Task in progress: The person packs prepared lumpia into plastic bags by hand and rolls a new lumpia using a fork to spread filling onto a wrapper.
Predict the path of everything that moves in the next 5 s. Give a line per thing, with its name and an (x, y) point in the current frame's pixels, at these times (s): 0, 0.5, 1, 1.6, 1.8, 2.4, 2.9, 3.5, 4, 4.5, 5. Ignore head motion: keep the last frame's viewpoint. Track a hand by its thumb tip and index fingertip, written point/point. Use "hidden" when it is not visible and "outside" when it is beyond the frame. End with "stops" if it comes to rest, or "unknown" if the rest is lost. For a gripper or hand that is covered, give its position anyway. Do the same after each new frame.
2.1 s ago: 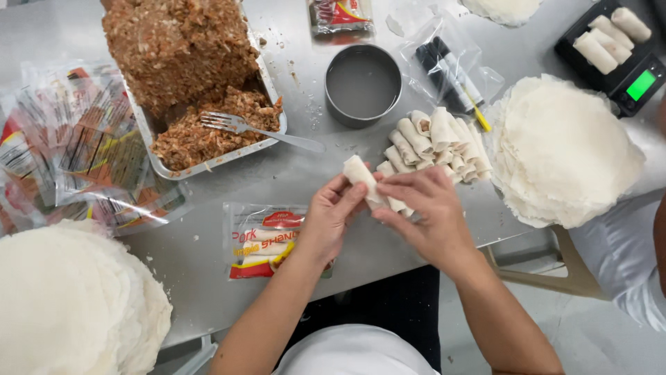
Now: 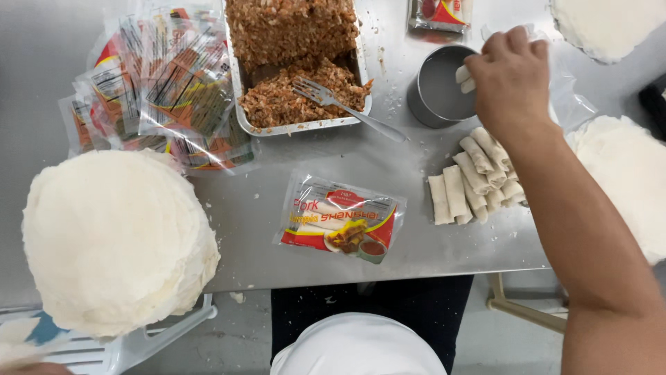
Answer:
printed plastic lumpia bag: (339, 219) (339, 219) (342, 226) (325, 215) (316, 206) (328, 209) (311, 208) (314, 206) stops
bunch of lumpia rolls: (467, 77) (482, 134) (360, 212) hidden hidden hidden hidden hidden hidden hidden hidden
bunch of lumpia rolls: hidden hidden hidden hidden hidden hidden hidden hidden hidden (420, 206) (366, 217)
right hand: (485, 87)/(473, 70) (485, 153)/(486, 133) (379, 233)/(385, 221) (356, 256)/(356, 242) (379, 239)/(385, 223) (360, 267)/(362, 266) (320, 217)/(327, 179) (349, 244)/(347, 238) (494, 146)/(506, 126) (468, 195)/(468, 178) (399, 185)/(404, 176)

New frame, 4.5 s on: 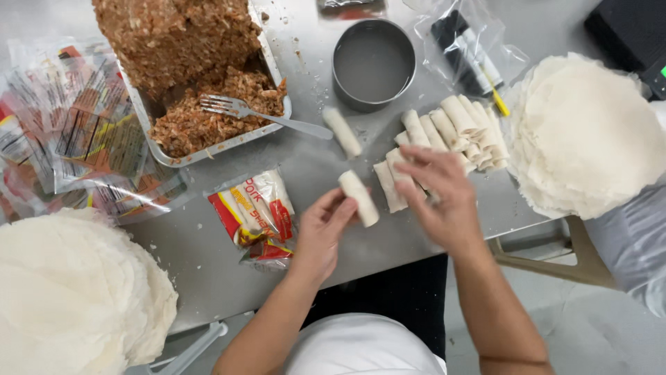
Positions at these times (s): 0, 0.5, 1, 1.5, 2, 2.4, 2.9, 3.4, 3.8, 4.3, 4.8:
printed plastic lumpia bag: (253, 218) (253, 218) (253, 218) (253, 218) (253, 218) (253, 218) (253, 218) (252, 236) (255, 238) (257, 236) (256, 242)
bunch of lumpia rolls: (359, 198) (302, 224) (321, 243) (359, 223) (337, 245) (335, 236) (346, 238) (361, 289) (325, 310) (301, 287) (290, 269)
left hand: (355, 200)/(358, 184) (305, 236)/(297, 207) (333, 262)/(333, 231) (368, 238)/(361, 209) (353, 234)/(345, 214) (349, 219)/(340, 197) (276, 258)/(291, 216) (270, 295)/(264, 292) (251, 304)/(249, 296) (272, 298)/(268, 303) (279, 299)/(275, 305)
right hand: (394, 182)/(389, 163) (332, 182)/(336, 170) (340, 263)/(335, 235) (382, 227)/(384, 205) (342, 265)/(350, 229) (377, 212)/(382, 191) (356, 264)/(372, 220) (373, 302)/(368, 262) (331, 332)/(322, 288) (303, 306)/(314, 256) (283, 290)/(285, 261)

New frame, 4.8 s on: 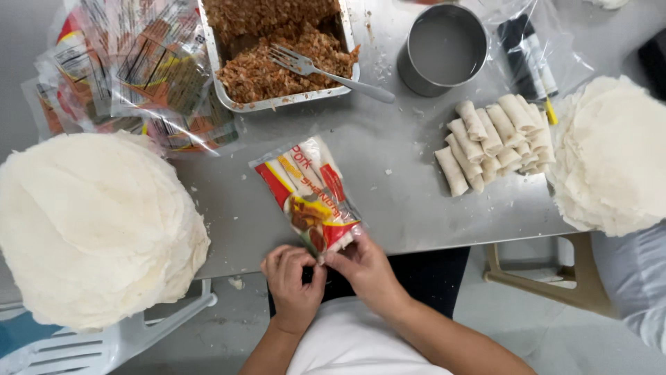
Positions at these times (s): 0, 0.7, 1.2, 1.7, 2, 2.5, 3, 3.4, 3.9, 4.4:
printed plastic lumpia bag: (309, 196) (309, 180) (309, 180) (309, 180) (309, 180) (305, 186) (308, 184) (308, 189) (322, 175) (324, 183)
bunch of lumpia rolls: hidden hidden (401, 171) (390, 185) (370, 187) (372, 133) (373, 244) (358, 230) hidden hidden
left hand: (317, 258)/(313, 263) (365, 267)/(356, 261) (410, 175)/(406, 155) (386, 204)/(385, 184) (370, 208)/(369, 194) (343, 232)/(344, 213) (343, 238)/(356, 224) (341, 233)/(344, 215) (376, 208)/(347, 156) (399, 168)/(390, 163)
right hand: (324, 250)/(328, 223) (431, 165)/(452, 142) (441, 160)/(441, 152) (409, 187)/(412, 165) (378, 212)/(386, 173) (379, 156)/(378, 133) (373, 258)/(377, 235) (356, 238)/(371, 232) (396, 187)/(395, 183) (373, 238)/(374, 236)

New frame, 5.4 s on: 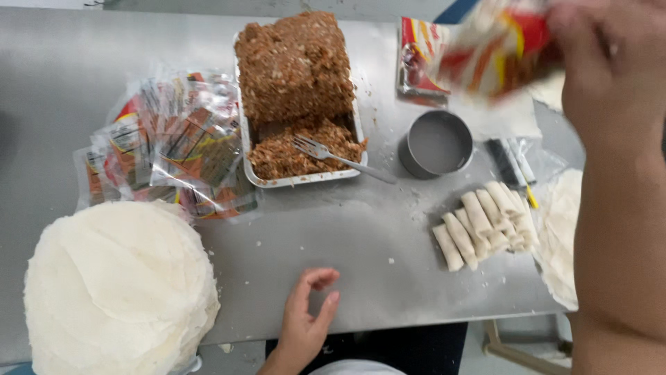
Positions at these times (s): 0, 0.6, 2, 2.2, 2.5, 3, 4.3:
printed plastic lumpia bag: (494, 52) (426, 49) (435, 83) stops
printed plastic lumpia bag: hidden hidden (231, 306) (309, 314) (351, 332) outside (363, 286)
left hand: (336, 294)/(335, 275) (138, 319)/(115, 308) (235, 295)/(196, 256) (285, 284)/(286, 280) (316, 292)/(314, 306) (391, 294)/(386, 300) (329, 263)/(314, 253)
right hand: (549, 24)/(551, 50) (434, 74)/(440, 54) (274, 273)/(268, 275) (326, 306)/(299, 264) (372, 273)/(369, 289) outside (407, 284)/(381, 269)

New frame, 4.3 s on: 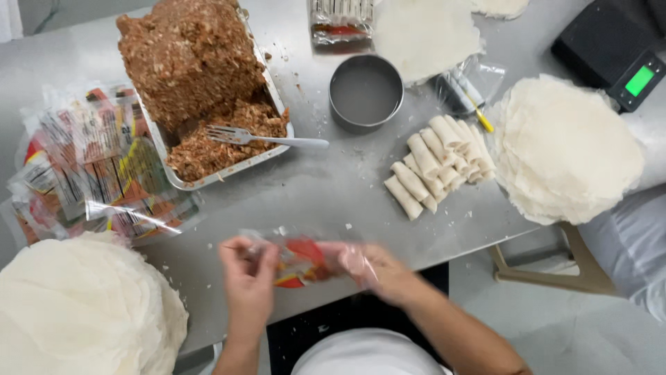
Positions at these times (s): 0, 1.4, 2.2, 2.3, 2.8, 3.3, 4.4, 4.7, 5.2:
printed plastic lumpia bag: (304, 262) (279, 225) (279, 225) (279, 225) (279, 225) (279, 225) (268, 235) (264, 242) (304, 229)
bunch of lumpia rolls: hidden (325, 230) (323, 239) (318, 239) (320, 239) (320, 230) (348, 265) (343, 253) (328, 242)
left hand: (269, 247)/(251, 241) (344, 247)/(335, 226) (342, 250)/(335, 228) (339, 246)/(332, 225) (344, 223)/(338, 202) (337, 215)/(332, 196) (325, 247)/(324, 248) (331, 269)/(333, 260) (361, 282)/(364, 280)
right hand: (348, 249)/(324, 239) (353, 241)/(356, 211) (347, 235)/(347, 215) (336, 253)/(339, 220) (416, 169)/(425, 155) (341, 245)/(345, 211) (364, 275)/(372, 230) (349, 280)/(353, 234) (354, 276)/(362, 232)

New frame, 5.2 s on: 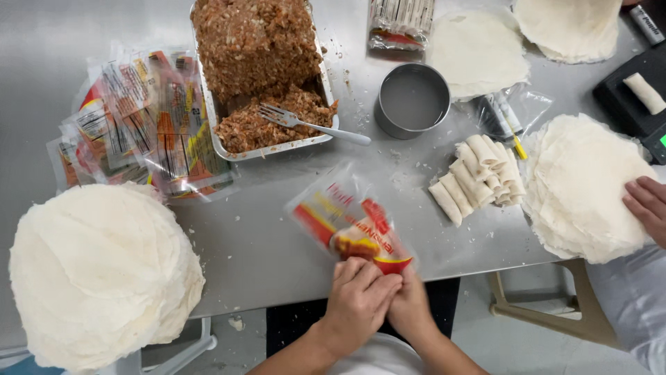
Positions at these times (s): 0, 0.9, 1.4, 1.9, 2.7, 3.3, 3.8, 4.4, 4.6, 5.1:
printed plastic lumpia bag: (349, 224) (356, 262) (337, 230) (337, 230) (337, 230) (337, 230) (327, 228) (328, 226) (326, 223) (313, 203)
bunch of lumpia rolls: (364, 242) (335, 252) (311, 225) (311, 225) (311, 225) (311, 225) (311, 225) (309, 221) (308, 220) hidden
bunch of lumpia rolls: hidden hidden (485, 152) (495, 137) (388, 226) (370, 187) (415, 99) (345, 213) (341, 207) hidden
left hand: (395, 283)/(396, 282) (330, 203)/(325, 210) (315, 212)/(287, 179) (301, 356)/(302, 344) (390, 242)/(383, 206) (346, 232)/(341, 193) (293, 263)/(295, 209) (292, 258)/(299, 208) (289, 248)/(305, 211) (349, 262)/(344, 211)
right hand: (378, 281)/(389, 241) (339, 235)/(320, 235) (460, 184)/(476, 147) (500, 148)/(497, 134) (404, 249)/(414, 217) (383, 205)/(389, 168) (439, 104)/(429, 91) (362, 231)/(366, 223) (359, 221)/(362, 219) (364, 229)/(369, 208)

